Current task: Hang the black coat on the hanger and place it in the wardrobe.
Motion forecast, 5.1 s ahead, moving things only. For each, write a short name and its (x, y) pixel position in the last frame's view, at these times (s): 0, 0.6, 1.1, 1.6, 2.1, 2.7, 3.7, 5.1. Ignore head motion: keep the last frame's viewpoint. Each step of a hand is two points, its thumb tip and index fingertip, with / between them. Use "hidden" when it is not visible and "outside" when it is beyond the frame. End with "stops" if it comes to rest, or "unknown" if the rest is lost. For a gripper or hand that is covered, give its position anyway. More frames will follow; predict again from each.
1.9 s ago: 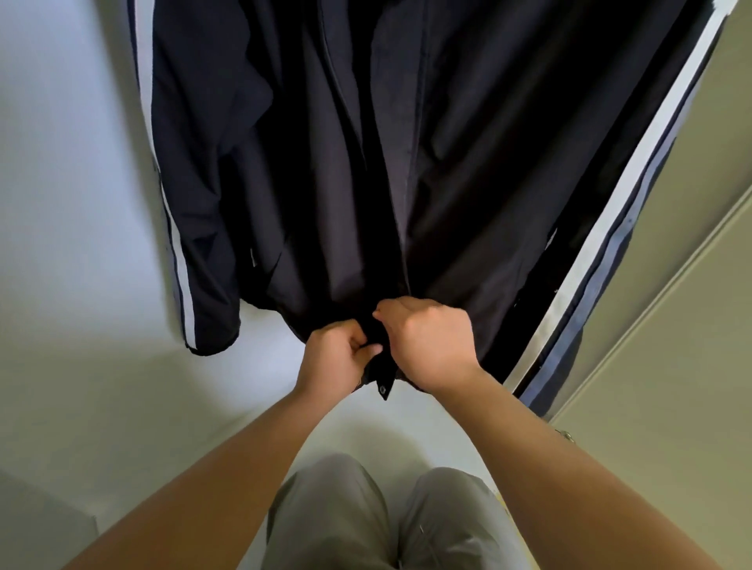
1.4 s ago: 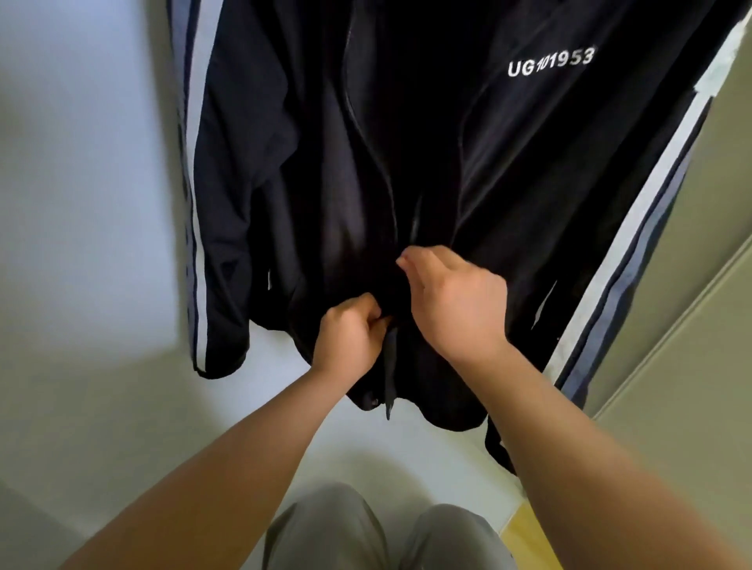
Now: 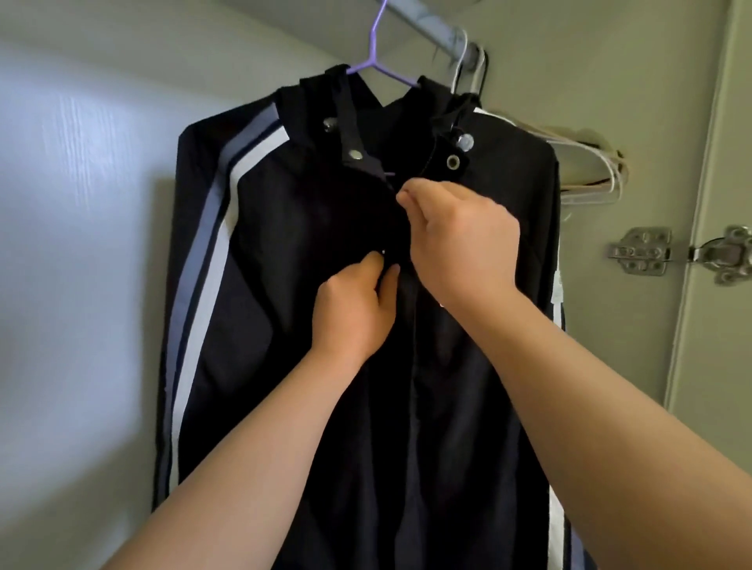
black coat with striped sleeves: (376, 376) (382, 333) (376, 318) (378, 305) (381, 317) (387, 312) (351, 298) (377, 313)
purple hanger: (374, 62) (378, 47) (371, 57) (368, 49) (368, 54) stops
left hand: (392, 264)/(379, 286) (325, 107)/(332, 137) (356, 93)/(325, 92) (293, 61)/(304, 60) (194, 69)/(210, 95) (235, 192)/(207, 125) (170, 78)/(186, 84) (222, 81)/(225, 129)
right hand: (412, 181)/(413, 197) (491, 85)/(479, 105) (449, 92)/(451, 119) (457, 95)/(462, 129) (484, 92)/(485, 107) (478, 96)/(470, 121) (458, 109)/(448, 127) (516, 114)/(510, 128)

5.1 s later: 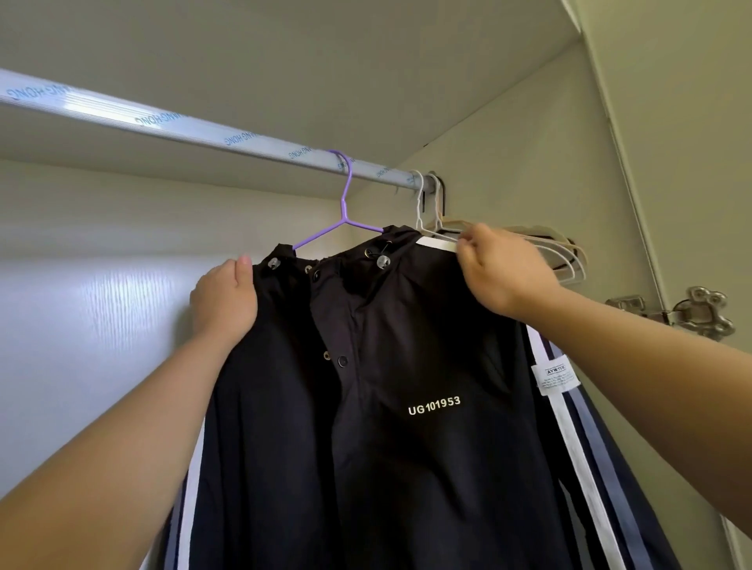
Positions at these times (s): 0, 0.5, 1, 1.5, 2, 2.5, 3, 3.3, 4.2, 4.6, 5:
black coat with striped sleeves: (388, 429) (417, 431) (412, 480) (464, 467) (425, 452) (393, 441) (394, 452) (403, 461) (417, 453) (424, 455) (405, 469)
purple hanger: (344, 220) (345, 183) (341, 205) (347, 216) (349, 214) (344, 214) stops
left hand: (234, 257)/(239, 290) (345, 180)/(351, 204) (325, 228)/(332, 238) (309, 279)/(335, 264) (323, 277)/(321, 246) (330, 261)/(319, 272) (323, 268)/(310, 280) (319, 268)/(309, 276) (326, 266)/(309, 283) (325, 256)/(317, 277) (309, 329)/(297, 351)
right hand: (466, 240)/(466, 247) (441, 239)/(452, 262) (425, 231)/(436, 274) (483, 266)/(467, 270) (410, 260)/(386, 220) (335, 264)/(337, 259) (343, 263)/(341, 258) (369, 289)/(372, 266) (343, 352)/(362, 368) (341, 355)/(358, 373) (335, 360)/(358, 374)

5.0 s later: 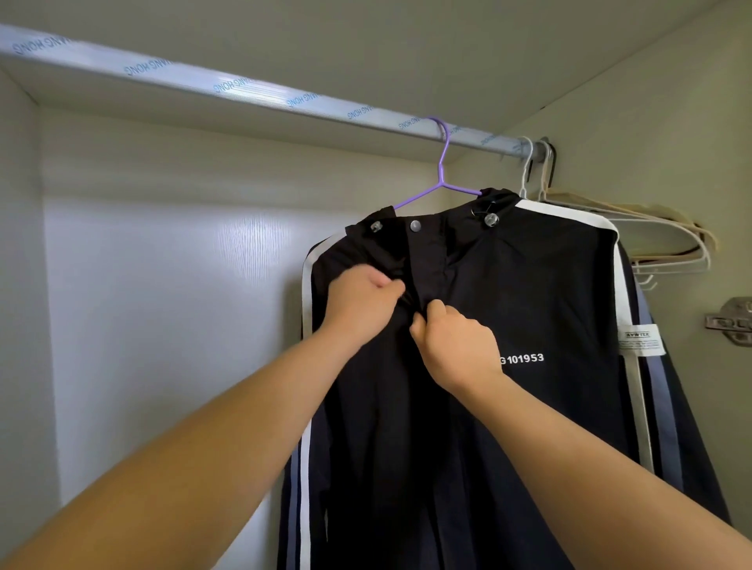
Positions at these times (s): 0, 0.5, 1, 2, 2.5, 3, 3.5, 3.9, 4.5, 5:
black coat with striped sleeves: (464, 411) (464, 417) (471, 416) (465, 421) (478, 427) (496, 394) (492, 430) (482, 450) (480, 445) (456, 448)
left hand: (398, 282)/(386, 299) (412, 304)/(400, 307) (410, 308)/(404, 308) (404, 298)/(395, 321) (407, 299)/(401, 324) (430, 564)/(434, 556) outside outside outside outside
right hand: (417, 311)/(435, 327) (418, 314)/(429, 320) (420, 309)/(414, 307) (431, 331)/(415, 311) (440, 338)/(429, 329) outside outside outside outside outside

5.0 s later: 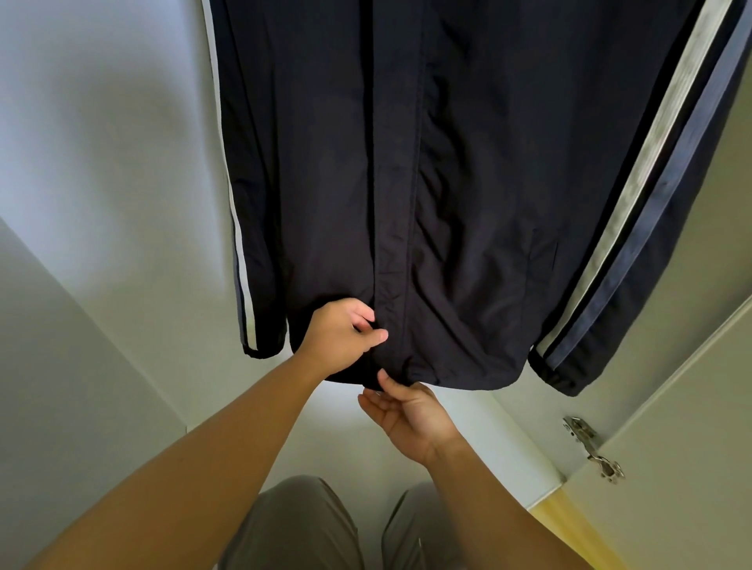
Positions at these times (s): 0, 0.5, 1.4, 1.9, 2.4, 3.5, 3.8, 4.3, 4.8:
black coat with striped sleeves: (435, 147) (436, 150) outside outside outside outside outside outside outside
left hand: (386, 333)/(377, 321) (374, 326)/(367, 323) outside outside outside outside outside outside outside
right hand: (373, 375)/(363, 370) (371, 374)/(370, 371) outside outside unknown

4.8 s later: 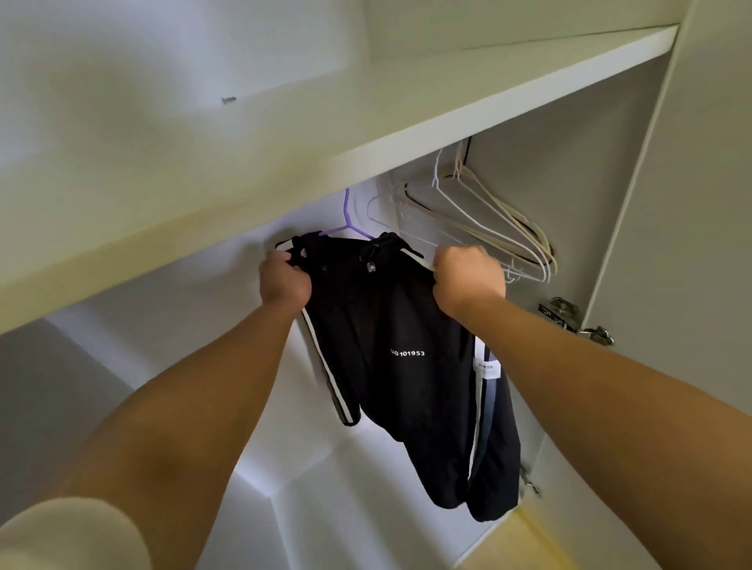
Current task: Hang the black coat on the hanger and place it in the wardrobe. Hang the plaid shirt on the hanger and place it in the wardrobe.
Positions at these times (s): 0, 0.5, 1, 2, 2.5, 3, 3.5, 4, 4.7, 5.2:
black coat with striped sleeves: (405, 358) (382, 332) (379, 334) (399, 336) (385, 364) (282, 481) outside (211, 394) stops
purple hanger: (349, 226) (351, 223) (352, 224) (357, 225) (335, 211) (145, 326) outside outside hidden hidden
left hand: (295, 272)/(287, 260) (278, 270)/(266, 251) (248, 276)/(254, 273) (284, 273)/(285, 285) (333, 212)/(334, 231) (127, 299)/(149, 317) outside (217, 327)/(202, 353) (473, 201)/(471, 213) (471, 191)/(475, 189)
right hand: (458, 278)/(445, 268) (431, 256)/(432, 247) (443, 253)/(429, 242) (449, 250)/(437, 240) (415, 296)/(429, 302) (192, 448)/(221, 426) outside/(44, 535) (228, 418)/(247, 417) (537, 268)/(533, 239) (543, 255)/(538, 220)

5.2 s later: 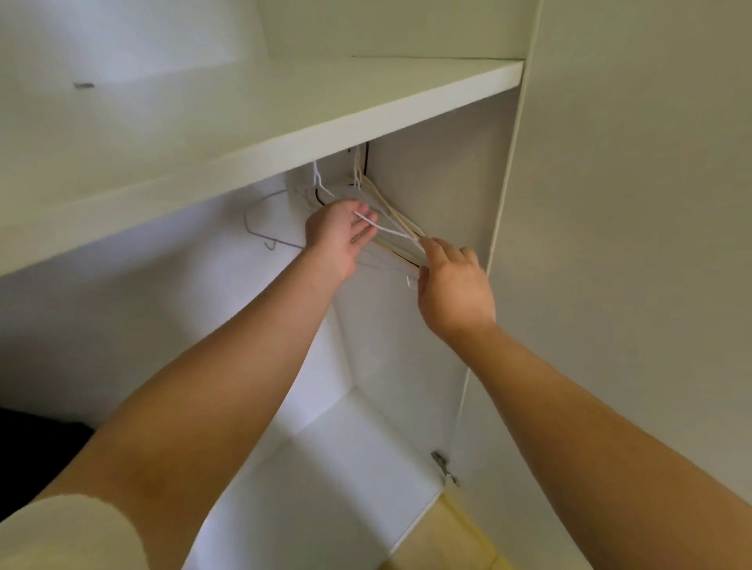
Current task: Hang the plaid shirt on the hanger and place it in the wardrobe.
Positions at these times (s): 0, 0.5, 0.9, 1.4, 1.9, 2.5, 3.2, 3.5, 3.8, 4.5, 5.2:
white wire hanger: (347, 223) (493, 499) hidden hidden hidden hidden hidden hidden hidden hidden hidden
left hand: (361, 207)/(366, 206) (519, 482)/(528, 499) outside unknown
right hand: (430, 274)/(426, 239) outside unknown

